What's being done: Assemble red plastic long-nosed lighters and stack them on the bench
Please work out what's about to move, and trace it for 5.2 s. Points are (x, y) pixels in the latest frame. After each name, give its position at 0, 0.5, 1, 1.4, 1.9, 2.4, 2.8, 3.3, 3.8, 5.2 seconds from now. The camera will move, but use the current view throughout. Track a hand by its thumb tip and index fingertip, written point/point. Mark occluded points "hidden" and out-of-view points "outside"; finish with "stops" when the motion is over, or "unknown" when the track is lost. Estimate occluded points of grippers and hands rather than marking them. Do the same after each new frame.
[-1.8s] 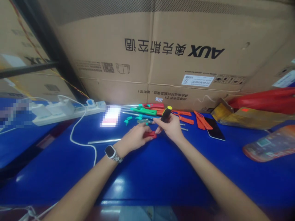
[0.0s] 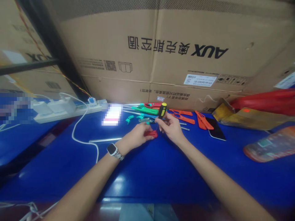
black and yellow screwdriver: (161, 114) (168, 114) (166, 138) stops
red long-nosed lighter: (148, 133) (148, 134) (148, 137) (155, 133) (145, 123) (136, 123) (137, 125) (138, 129) (140, 129) (144, 130)
left hand: (154, 137)/(152, 136) (155, 137)/(152, 135) (159, 142)/(161, 139) (161, 139)/(163, 132) (140, 109)/(143, 119) (143, 121)/(140, 128) (145, 125)/(139, 132) (147, 129)/(137, 135) (147, 129)/(141, 134) (149, 131)/(143, 135)
right hand: (156, 119)/(159, 121) (162, 117)/(165, 121) (166, 139)/(171, 140) (155, 135)/(160, 139) (151, 134)/(153, 143) (147, 126)/(146, 123) (156, 119)/(154, 117) (173, 109)/(173, 117) (169, 111)/(173, 120) (167, 117)/(170, 122)

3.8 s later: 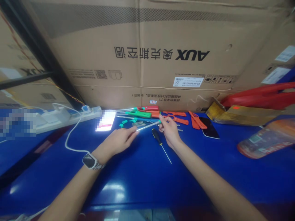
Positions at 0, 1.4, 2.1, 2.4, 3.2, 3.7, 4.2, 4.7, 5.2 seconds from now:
red long-nosed lighter: (132, 133) (136, 134) (134, 133) (134, 132) (137, 131) (135, 131) (139, 130) (139, 133) (141, 130)
small green nozzle collar: (160, 122) hidden (161, 124) (161, 123) (146, 126) (145, 126) (142, 128) (145, 127) (148, 126)
left hand: (138, 133)/(134, 138) (141, 135)/(136, 139) (139, 133)/(134, 137) (138, 133)/(134, 137) (142, 135)/(136, 137) (141, 134)/(139, 134) (142, 133)/(140, 134) (139, 138)/(141, 130) (142, 137)/(136, 130)
right hand: (159, 114)/(164, 122) (157, 119)/(161, 125) (159, 116)/(163, 129) (160, 117)/(165, 127) (142, 128)/(150, 129) (144, 124)/(148, 128) (142, 127)/(145, 131) (138, 131)/(144, 134) (147, 121)/(151, 131)

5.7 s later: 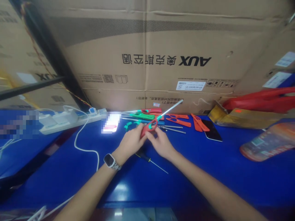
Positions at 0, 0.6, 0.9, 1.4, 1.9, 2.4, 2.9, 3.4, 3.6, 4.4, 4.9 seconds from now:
black and yellow screwdriver: (149, 160) (149, 160) (149, 160) (149, 160) (149, 160) (151, 149) (156, 138) stops
red long-nosed lighter: (152, 126) (151, 110) (147, 111) stops
small green nozzle collar: (157, 120) (146, 106) (144, 107) (140, 109) (137, 110) stops
orange-red lighter shell half: (181, 122) (181, 122) (181, 122) (181, 122) (181, 122) (181, 122) (181, 122) (181, 122) (181, 122) (185, 117) (177, 127)
left hand: (148, 134)/(145, 132) (148, 122)/(150, 122) (140, 116)/(142, 110) (142, 114)/(143, 109) (143, 127)/(145, 127) (143, 134)/(143, 138) (139, 122)/(143, 122) (146, 120)/(147, 122) (158, 122)/(159, 124) (171, 118)/(176, 113) (165, 129)/(166, 122)
right hand: (149, 129)/(149, 130) (157, 117)/(153, 107) (155, 115)/(147, 109) (158, 117)/(152, 110) (159, 131)/(156, 127) (152, 152)/(153, 150) (157, 123)/(157, 122) (166, 121)/(165, 123) (176, 125)/(174, 126) (182, 122)/(178, 115) (175, 131)/(172, 123)

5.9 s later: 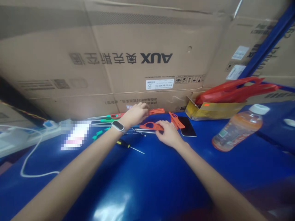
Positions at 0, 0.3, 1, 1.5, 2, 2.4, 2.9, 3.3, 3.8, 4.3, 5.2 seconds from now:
orange-red lighter shell half: (152, 126) (137, 134) (122, 155) stops
orange-red lighter shell half: (155, 112) (116, 131) (99, 135) (86, 143) stops
metal nozzle tube with wired gas tank: hidden hidden (94, 148) (94, 148) (102, 145) (91, 142) (84, 131) (71, 143) (53, 153) (60, 139) (35, 148)
left hand: (148, 115)/(147, 116) (114, 137)/(115, 138) (112, 165)/(109, 164) (112, 137)/(113, 136) (114, 136)/(113, 134) (108, 129)/(109, 128) (108, 128)/(109, 124) (117, 138)/(119, 139) (115, 135)/(116, 133) (109, 129)/(111, 127) (100, 125)/(101, 128)
right hand: (158, 130)/(155, 126) (145, 138)/(140, 132) (126, 129)/(122, 122) (138, 137)/(137, 135) (137, 136)/(131, 134) (135, 137)/(132, 132) (129, 123)/(129, 124) (121, 125)/(120, 126) (121, 131)/(120, 131) (118, 134)/(116, 129) (113, 139)/(115, 133)

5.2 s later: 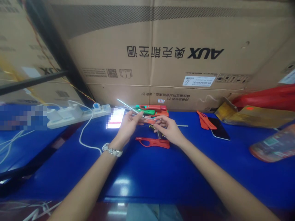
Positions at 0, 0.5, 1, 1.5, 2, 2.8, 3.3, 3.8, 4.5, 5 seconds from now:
metal nozzle tube with wired gas tank: (140, 115) (143, 125) (147, 127) (148, 130) (146, 133) (145, 134) (145, 131) (147, 132) (147, 139) (148, 136)
left hand: (146, 111)/(143, 114) (150, 123)/(149, 128) (147, 126)/(141, 133) (148, 132)/(153, 129) (150, 138)/(145, 140) (148, 134)/(146, 134) (145, 131)/(143, 134) (148, 134)/(145, 137) (146, 141)/(147, 141) (145, 136)/(148, 137)
right hand: (153, 125)/(153, 121) (151, 134)/(150, 129) (152, 132)/(153, 136) (155, 129)/(153, 130) (153, 135)/(152, 134) (161, 141)/(157, 136) (157, 140)/(153, 131) (156, 140)/(153, 133) (159, 140)/(155, 140) (160, 141)/(156, 141)

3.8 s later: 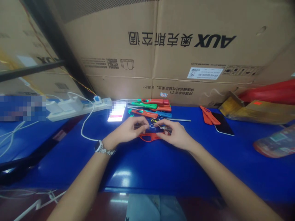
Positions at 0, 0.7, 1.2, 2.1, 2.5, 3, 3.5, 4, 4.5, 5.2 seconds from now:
metal nozzle tube with wired gas tank: (149, 126) (149, 133) (151, 130) (150, 130) (150, 130) (150, 129) (149, 131) stops
left hand: (150, 127)/(147, 131) (148, 134)/(149, 135) (147, 129)/(150, 131) (145, 129)/(148, 133) (147, 132)/(149, 133) (146, 129)/(148, 131) (148, 133)/(149, 132) (146, 133)/(148, 133) stops
right hand: (158, 134)/(155, 127) (162, 134)/(158, 134) (162, 135)/(158, 135) (162, 133)/(159, 134) (161, 133)/(158, 130) (159, 133)/(157, 131) (159, 134)/(158, 134) (155, 130)/(153, 129) (151, 133)/(152, 135) (158, 136)/(154, 134)

